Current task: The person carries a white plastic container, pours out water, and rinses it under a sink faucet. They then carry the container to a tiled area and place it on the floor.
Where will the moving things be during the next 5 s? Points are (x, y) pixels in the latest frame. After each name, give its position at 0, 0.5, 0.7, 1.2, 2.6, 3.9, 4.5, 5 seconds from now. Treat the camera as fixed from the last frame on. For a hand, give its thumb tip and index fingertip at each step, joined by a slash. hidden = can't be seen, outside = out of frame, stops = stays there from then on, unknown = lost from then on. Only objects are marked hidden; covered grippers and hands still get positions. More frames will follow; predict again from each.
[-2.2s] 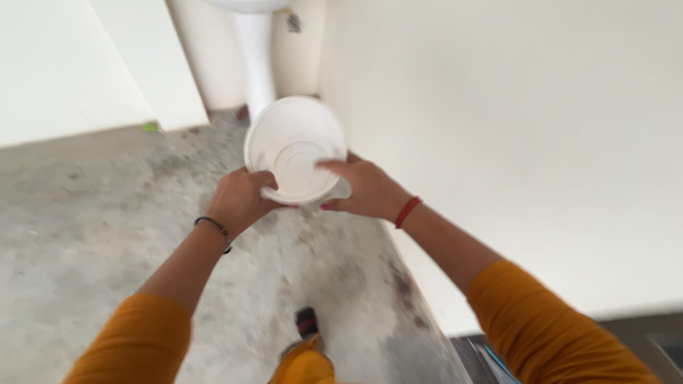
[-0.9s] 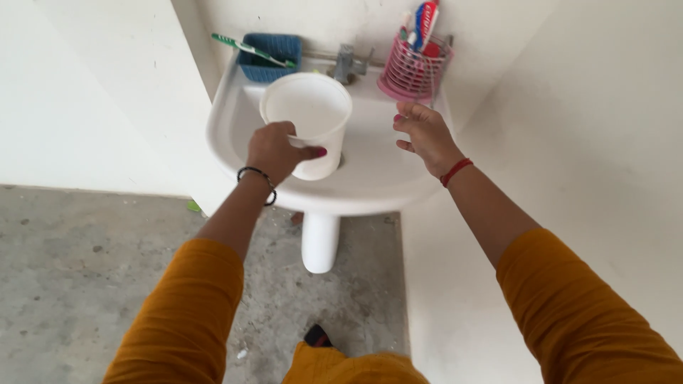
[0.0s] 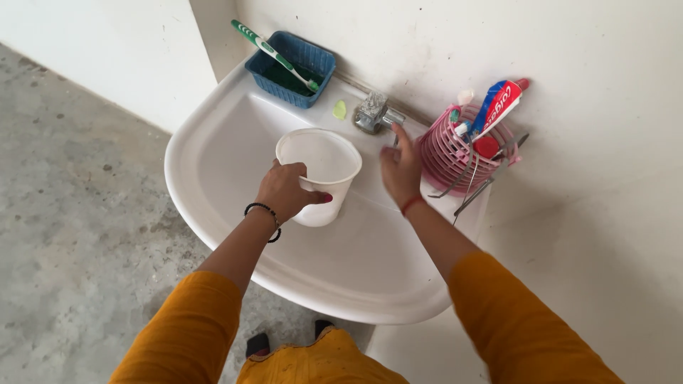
white plastic container: (319, 175) (330, 202) (324, 188) (320, 192) (329, 197) (345, 202) (324, 182) (327, 192)
left hand: (328, 203)/(302, 184) (311, 244)/(300, 222) (315, 213)/(299, 173) (313, 202)/(268, 151) (286, 173)/(261, 180) (310, 227)/(311, 231) (300, 214)/(300, 211) (293, 222)/(296, 222)
right hand: (384, 146)/(394, 124) (340, 248)/(334, 216) (335, 219)/(338, 205) (362, 170)/(352, 174) (323, 222)/(317, 202) (323, 214)/(317, 209) (311, 165)/(295, 163) (365, 187)/(346, 170)

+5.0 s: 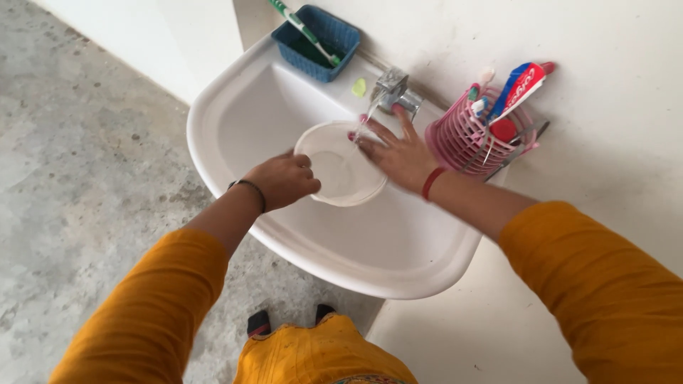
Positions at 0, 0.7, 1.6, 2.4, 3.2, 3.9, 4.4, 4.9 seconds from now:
white plastic container: (340, 163) (337, 166) (349, 163) (350, 185) (358, 159) (350, 152) (340, 155) (343, 147)
left hand: (305, 189)/(308, 190) (347, 180)/(345, 176) (351, 197)/(348, 200) (356, 149)/(335, 159) (331, 121)/(327, 125) (325, 115)/(314, 141) (318, 128)/(292, 110) (310, 114)/(301, 134)
right hand: (379, 162)/(362, 144) (373, 187)/(376, 185) (383, 188)/(384, 185) (376, 161)/(379, 139) (396, 182)/(383, 179) (365, 167)/(369, 151) (379, 126)/(366, 130) (365, 185)/(373, 175)

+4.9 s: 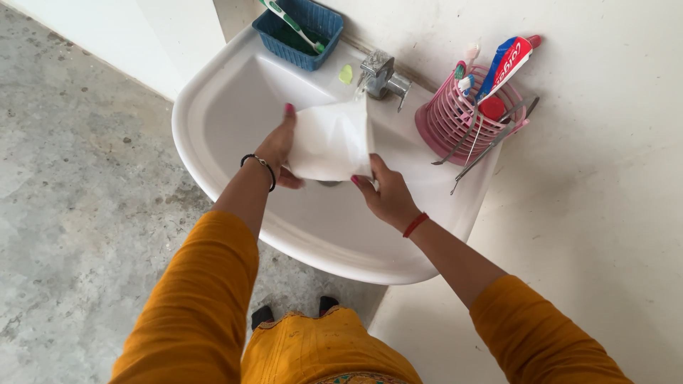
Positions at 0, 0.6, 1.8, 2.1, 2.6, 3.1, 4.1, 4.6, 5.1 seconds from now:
white plastic container: (331, 139) (331, 154) (346, 143) (331, 147) (340, 148) (321, 160) (357, 141) (344, 151) (332, 149)
left hand: (296, 107)/(289, 129) (320, 183)/(307, 167) (315, 165)/(316, 160) (303, 169)/(298, 167) (313, 177)/(302, 164) (276, 171)/(253, 106) (355, 120)/(310, 100) (329, 117)/(304, 105) (292, 130)/(289, 141)
right hand: (356, 176)/(362, 165) (371, 120)/(377, 116) (317, 164)/(324, 173) (319, 175)/(311, 173) (377, 161)/(353, 148) (335, 191)/(341, 183) (394, 155)/(366, 164) (380, 112)/(352, 122) (358, 172)/(357, 153)

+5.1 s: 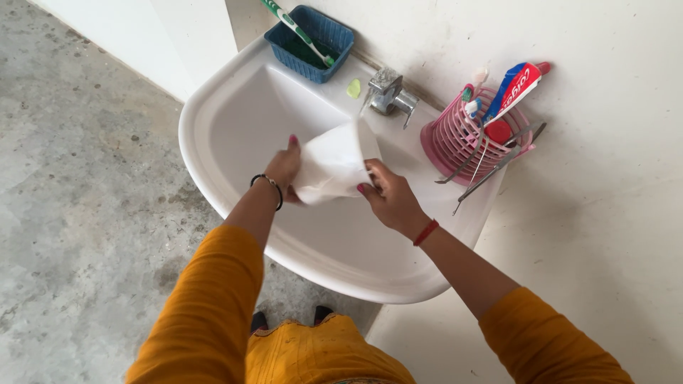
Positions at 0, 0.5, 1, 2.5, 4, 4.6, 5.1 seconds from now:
white plastic container: (335, 162) (337, 167) (344, 178) (336, 158) (334, 154) (136, 135) outside
chrome faucet handle: (408, 103) (408, 103) (408, 104) (406, 106) (403, 95) (382, 121) hidden
left hand: (297, 141)/(293, 151) (314, 194)/(323, 193) (321, 126)/(314, 136) (339, 184)/(343, 191) (316, 175)/(322, 180) (59, 129)/(35, 117) outside
right hand: (361, 187)/(360, 168) (356, 185)/(357, 176) (402, 114)/(406, 115) (368, 143)/(364, 132) (400, 93)/(394, 101) (155, 192)/(159, 172) outside

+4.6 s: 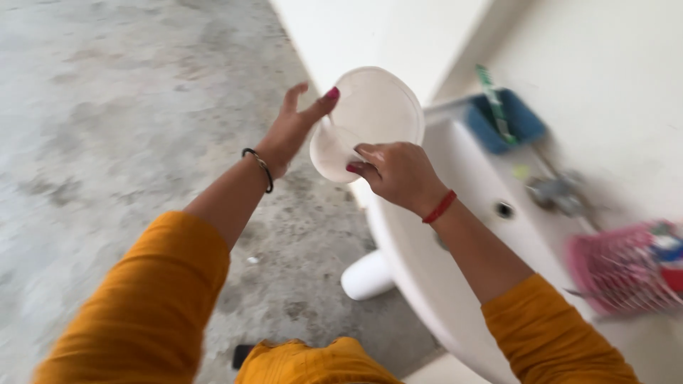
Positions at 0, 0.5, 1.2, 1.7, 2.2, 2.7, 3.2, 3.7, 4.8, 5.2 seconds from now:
white plastic container: (365, 123) (126, 140) outside outside outside outside outside outside outside outside
left hand: (338, 97)/(307, 81) (82, 130)/(91, 115) outside outside outside outside outside outside outside outside
right hand: (352, 166)/(357, 154) (122, 115)/(124, 139) outside outside outside outside outside outside outside outside

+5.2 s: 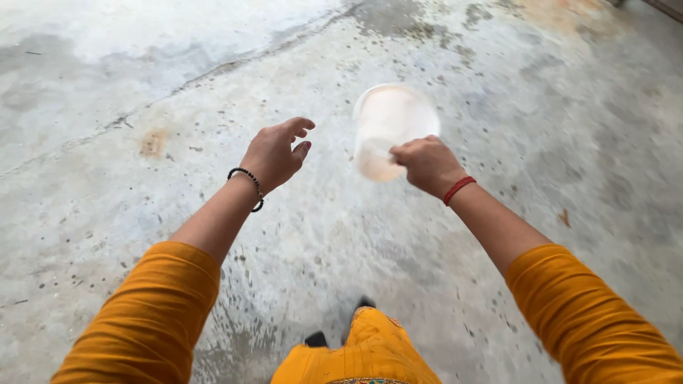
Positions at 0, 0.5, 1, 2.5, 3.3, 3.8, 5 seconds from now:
white plastic container: (395, 130) (368, 37) outside outside outside outside outside
left hand: (307, 144)/(310, 129) (298, 51)/(294, 38) outside outside outside outside outside
right hand: (405, 163)/(395, 163) (380, 63)/(374, 67) (319, 4)/(311, 8) outside outside outside outside

